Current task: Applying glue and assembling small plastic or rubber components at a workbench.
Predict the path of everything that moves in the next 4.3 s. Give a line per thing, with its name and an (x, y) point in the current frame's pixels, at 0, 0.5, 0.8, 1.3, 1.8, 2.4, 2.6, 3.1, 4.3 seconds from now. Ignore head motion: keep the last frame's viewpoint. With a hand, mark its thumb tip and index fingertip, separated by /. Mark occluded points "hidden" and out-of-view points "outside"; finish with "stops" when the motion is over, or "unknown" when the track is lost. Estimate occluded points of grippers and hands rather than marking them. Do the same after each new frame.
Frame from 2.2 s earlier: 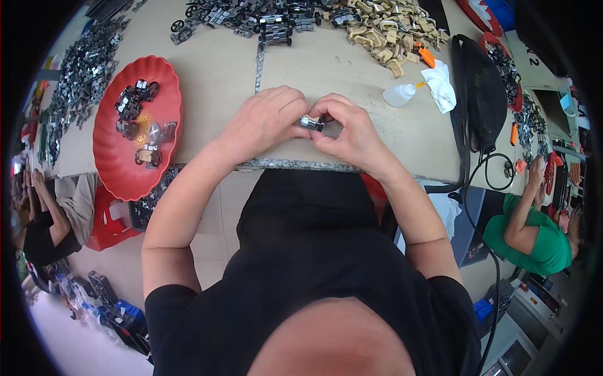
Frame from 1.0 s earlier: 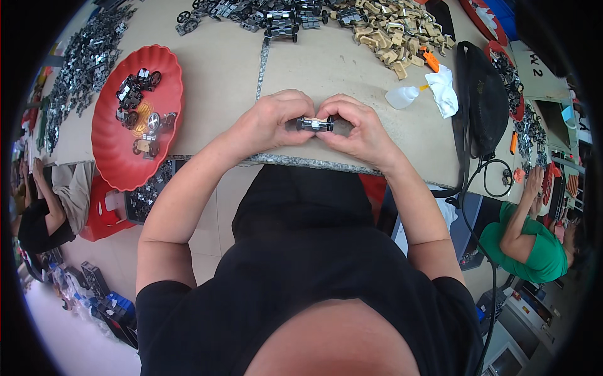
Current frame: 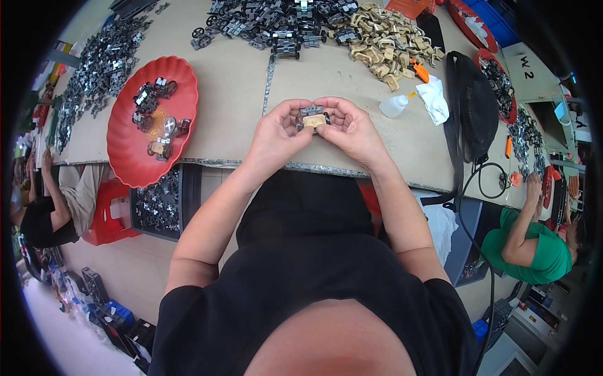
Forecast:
small wheeled metal assembly with tan seat: (313, 118) (314, 122) (312, 116) (312, 114) (312, 118) (208, 107) (174, 107) stops
tan miniature seat piece: hidden hidden hidden hidden hidden hidden hidden (339, 67) (325, 106)
left hand: (312, 129)/(310, 105) (312, 133)/(311, 110) (311, 127)/(305, 104) (312, 123)/(307, 105) (311, 125)/(306, 108) (213, 76)/(208, 63) (351, 61)/(361, 50) (333, 68)/(330, 66) (318, 105)/(323, 99)
right hand: (319, 127)/(315, 104) (318, 130)/(315, 108) (318, 122)/(318, 102) (318, 122)/(313, 103) (312, 122)/(313, 106) (401, 115)/(412, 105) (386, 112)/(404, 94) (390, 111)/(399, 96) (381, 109)/(383, 97)

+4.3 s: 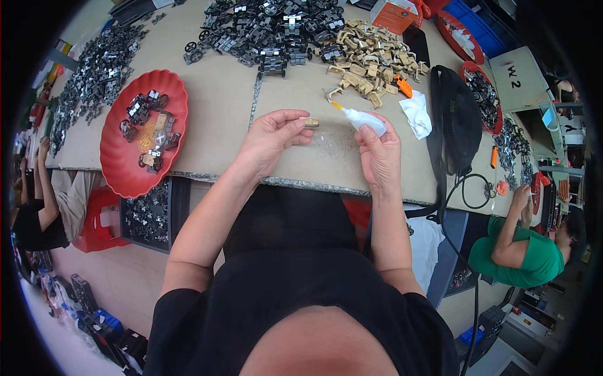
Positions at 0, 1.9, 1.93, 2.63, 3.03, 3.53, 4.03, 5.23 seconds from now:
white glue bottle with yellow nozzle: (365, 122) (354, 133) (354, 133) (378, 116) (369, 120) stops
tan miniature seat piece: (309, 123) (307, 125) (307, 125) (309, 125) (326, 127) (341, 136) (345, 136) (313, 124)
dark metal chassis with wheels: (272, 66) (272, 66) (272, 66) (272, 66) (272, 66) (272, 66) (273, 67) (295, 135)
left hand: (302, 122)/(308, 115) (299, 123)/(307, 119) (299, 123)/(307, 119) (300, 122)/(304, 118) (314, 121)/(319, 119) (330, 124)/(340, 126) (266, 73)/(265, 62) (285, 132)/(291, 116)
right hand: (363, 126)/(366, 113) (346, 134)/(354, 125) (345, 134)/(354, 125) (368, 121)/(381, 108) (366, 122)/(378, 110) (351, 144)/(336, 125) (355, 141)/(349, 130) (316, 134)/(318, 114)

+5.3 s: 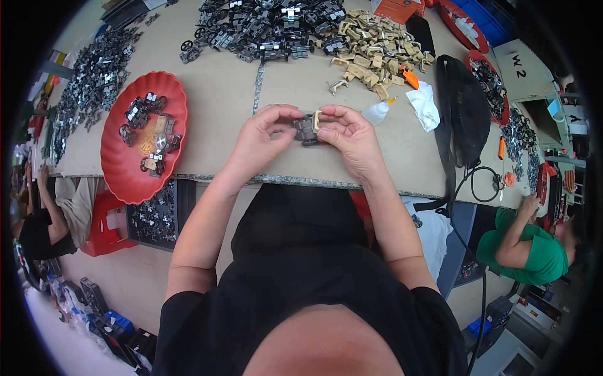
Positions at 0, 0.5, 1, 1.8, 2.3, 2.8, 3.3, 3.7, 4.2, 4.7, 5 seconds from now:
tan miniature seat piece: (318, 120) (317, 119) (319, 125) (313, 128) (306, 130) (305, 131) (303, 134) (297, 127) (298, 132) stops
dark metal chassis with wheels: (305, 130) (306, 128) (301, 129) (304, 128) (299, 129) (298, 130) (298, 132) (294, 129) (295, 137) stops
left hand: (292, 130)/(299, 114) (305, 140)/(306, 116) (296, 135)/(297, 116) (300, 137)/(301, 117) (292, 137)/(296, 117) (291, 138)/(293, 119) (292, 141)/(294, 121) (289, 140)/(286, 125) (294, 145)/(291, 121) stops
right hand: (321, 130)/(322, 110) (322, 129)/(322, 108) (324, 134)/(324, 111) (320, 136)/(317, 116) (312, 135)/(311, 119) (311, 134)/(308, 121) (309, 133)/(310, 124) (304, 139)/(301, 128) (299, 155)/(296, 130) (310, 135)/(300, 128) (305, 140)/(297, 128)

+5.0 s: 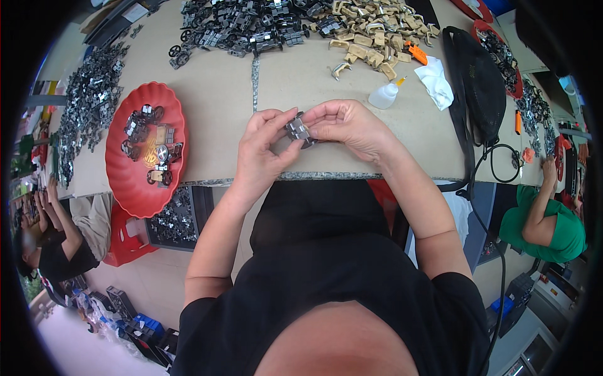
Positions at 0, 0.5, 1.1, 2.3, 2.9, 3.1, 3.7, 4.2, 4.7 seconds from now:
dark metal chassis with wheels: (299, 130) (296, 129) (295, 128) (301, 150) (306, 135) (307, 133) (311, 129) (313, 134) (312, 126)
left hand: (300, 140)/(297, 111) (296, 142)/(292, 111) (293, 138)/(291, 115) (295, 154)/(314, 128) (301, 145)/(296, 127) (302, 142)/(296, 125) (305, 139)/(300, 123) (304, 141)/(304, 128) (293, 132)/(297, 121)
right hand: (312, 132)/(302, 119) (311, 131)/(302, 116) (308, 127)/(305, 114) (309, 149)/(302, 124) (317, 146)/(313, 129) (315, 145)/(312, 127) (320, 140)/(317, 122) (319, 143)/(318, 126) (329, 124)/(321, 96)

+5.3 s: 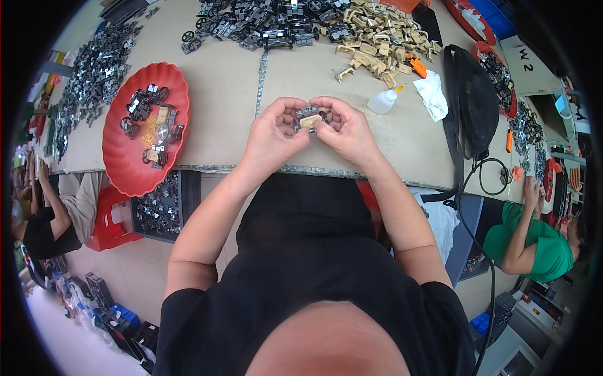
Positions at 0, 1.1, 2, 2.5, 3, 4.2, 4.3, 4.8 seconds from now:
white glue bottle with yellow nozzle: (383, 102) (383, 102) (383, 102) (382, 99) (398, 103) (367, 114) stops
tan miniature seat piece: (310, 121) (310, 116) (201, 118) (143, 127) stops
dark metal chassis with wheels: (308, 113) (308, 110) (192, 114) (131, 127) stops
tan miniature seat piece: (345, 73) (345, 73) (345, 73) (352, 67) (316, 97) (318, 108) stops
left hand: (306, 130)/(303, 106) (314, 118)/(308, 101) (165, 99)/(153, 85) (338, 88)/(350, 77) (315, 89)/(315, 89) (315, 113)/(316, 100) stops
right hand: (314, 124)/(310, 104) (315, 120)/(311, 98) (388, 108)/(406, 101) (378, 106)/(389, 93) (401, 102)/(397, 93) (359, 115)/(366, 106) stops

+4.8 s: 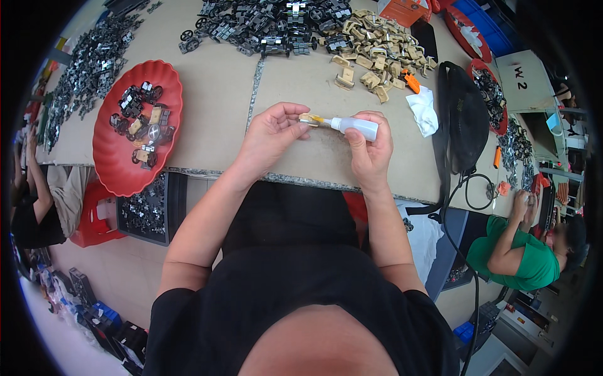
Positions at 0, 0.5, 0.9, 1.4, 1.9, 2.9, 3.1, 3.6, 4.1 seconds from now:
white glue bottle with yellow nozzle: (356, 128) (356, 129) (357, 128) (371, 123) (386, 115) (389, 121) stops
tan miniature seat piece: (309, 119) (308, 119) (307, 117) (306, 117) (324, 119) (352, 131) (349, 131) (328, 110) (321, 122)
dark metal chassis with wheels: (274, 46) (274, 46) (274, 46) (274, 46) (274, 46) (277, 47) (281, 67) (305, 120) (304, 124)
left hand: (307, 125)/(309, 111) (306, 124)/(309, 112) (304, 123)/(306, 111) (302, 121)/(306, 109) (316, 122)/(321, 110) (268, 51)/(267, 46) (272, 71)/(269, 68) (308, 131)/(307, 112) (300, 133)/(300, 112)
right hand: (347, 129)/(355, 120) (345, 130)/(357, 120) (346, 130)/(358, 120) (364, 123)/(370, 115) (375, 117)/(392, 107) (365, 135)/(351, 122) (362, 134)/(349, 123) (339, 109)/(327, 107) (326, 131)/(324, 112)

